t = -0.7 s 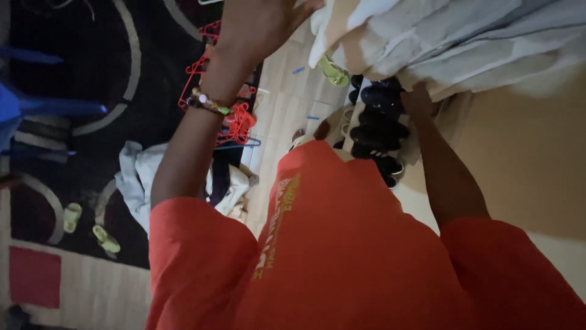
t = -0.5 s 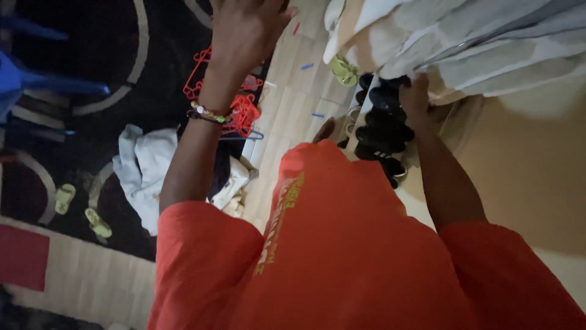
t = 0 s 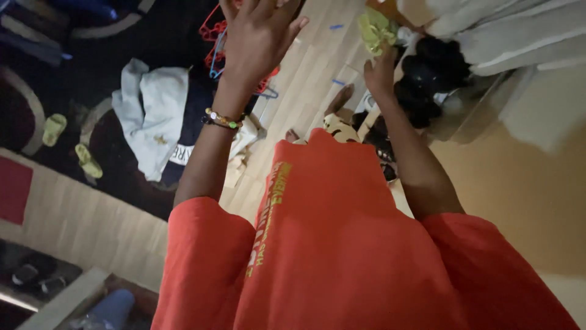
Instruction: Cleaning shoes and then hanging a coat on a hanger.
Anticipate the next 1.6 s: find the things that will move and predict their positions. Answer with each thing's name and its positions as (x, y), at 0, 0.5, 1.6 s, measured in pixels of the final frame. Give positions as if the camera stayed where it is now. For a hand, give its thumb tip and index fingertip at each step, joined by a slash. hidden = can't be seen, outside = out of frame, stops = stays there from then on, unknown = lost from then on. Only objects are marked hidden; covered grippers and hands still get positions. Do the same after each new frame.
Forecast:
left hand: (301, 23)/(294, 2) (200, 94)/(190, 82) (222, 82)/(212, 61)
right hand: (370, 59)/(384, 38) (297, 83)/(296, 66) (251, 77)/(248, 67)

